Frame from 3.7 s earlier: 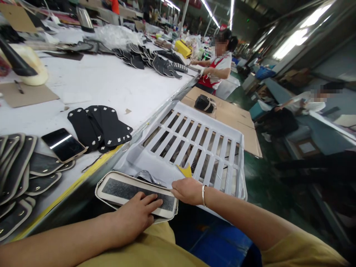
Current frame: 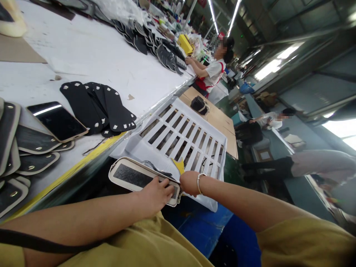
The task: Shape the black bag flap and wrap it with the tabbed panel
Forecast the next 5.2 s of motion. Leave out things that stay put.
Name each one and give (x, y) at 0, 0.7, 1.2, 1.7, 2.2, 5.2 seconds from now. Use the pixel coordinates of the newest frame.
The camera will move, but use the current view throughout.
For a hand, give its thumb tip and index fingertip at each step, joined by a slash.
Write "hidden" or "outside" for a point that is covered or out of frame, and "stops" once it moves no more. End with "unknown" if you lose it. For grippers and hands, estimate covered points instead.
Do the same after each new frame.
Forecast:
left hand: (166, 200)/(171, 194) (166, 203)/(173, 194) (172, 206)/(175, 194) (162, 212)/(176, 193) (170, 203)/(177, 192) (170, 205)/(178, 199)

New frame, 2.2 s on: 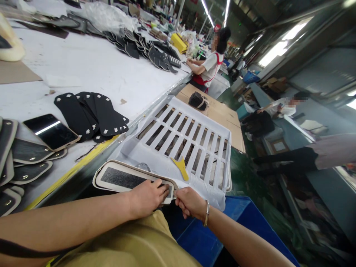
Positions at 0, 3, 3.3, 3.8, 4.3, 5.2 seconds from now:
left hand: (162, 203)/(170, 191) (161, 205)/(171, 198) (164, 209)/(173, 193) (163, 214)/(169, 194) (159, 206)/(167, 200) (156, 199)/(160, 198)

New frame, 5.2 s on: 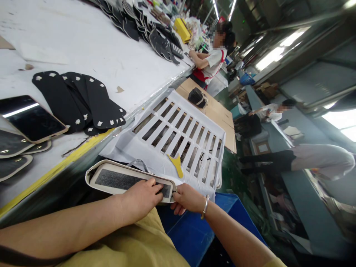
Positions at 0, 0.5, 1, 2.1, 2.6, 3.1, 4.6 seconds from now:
black bag with cream-trimmed base: (131, 183) (131, 183) (130, 182) (132, 182) (131, 181) (130, 182) (142, 184)
left hand: (155, 201)/(159, 199) (157, 204)/(157, 202) (156, 203)/(156, 201) (158, 199)/(162, 194) (156, 198)/(159, 194) (156, 196)/(161, 191) (98, 167)/(93, 181)
right hand: (173, 198)/(171, 202) (173, 190)/(170, 202) unknown

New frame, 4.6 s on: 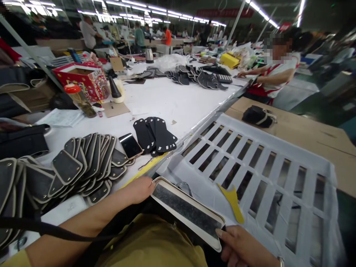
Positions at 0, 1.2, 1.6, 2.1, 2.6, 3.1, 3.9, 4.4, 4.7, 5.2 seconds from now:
left hand: (156, 183)/(151, 194) (155, 190)/(154, 193) (152, 185)/(150, 194) (157, 186)/(155, 192) (158, 184)/(151, 194) (153, 185)/(154, 186) (158, 185)/(158, 189) (161, 183)/(155, 186) (159, 181)/(154, 185) (158, 188)/(154, 185)

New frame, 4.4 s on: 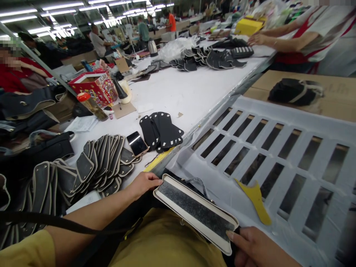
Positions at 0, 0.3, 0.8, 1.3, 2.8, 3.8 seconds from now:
black bag with cream-trimmed base: (196, 211) (196, 210) (190, 210) (189, 208) (192, 222) (192, 222)
left hand: (164, 181)/(160, 183) (161, 179)/(158, 182) (161, 185)/(158, 182) (161, 183)/(162, 178) (207, 214)/(218, 229) (208, 218)/(216, 222)
right hand: (227, 230)/(232, 249) (225, 230)/(232, 249) (224, 232)/(232, 248) (225, 230)/(231, 245) (234, 230)/(234, 238) (232, 236)/(231, 235)

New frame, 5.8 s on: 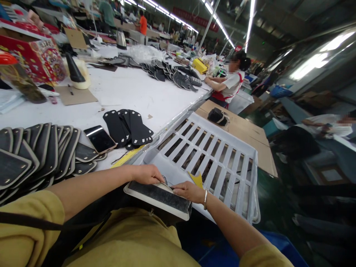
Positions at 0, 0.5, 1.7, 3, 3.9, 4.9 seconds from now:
left hand: (159, 183)/(167, 187) (156, 183)/(161, 187) (145, 177)/(152, 181) (137, 173)/(144, 173) (136, 174)/(142, 176) (175, 212)/(174, 216)
right hand: (173, 192)/(169, 189) (170, 189)/(166, 189) (158, 183)/(154, 183) (143, 175)/(140, 178) (145, 179)/(143, 178) (185, 217)/(183, 217)

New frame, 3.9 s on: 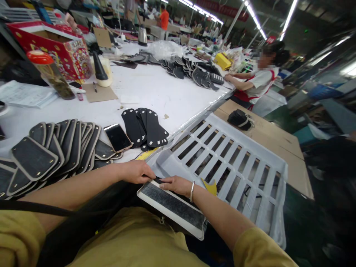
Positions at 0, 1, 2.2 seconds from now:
left hand: (150, 180)/(155, 183) (188, 231)/(186, 234) (187, 232)/(184, 235)
right hand: (159, 187)/(156, 184) (199, 237)/(196, 236) (201, 245)/(197, 244)

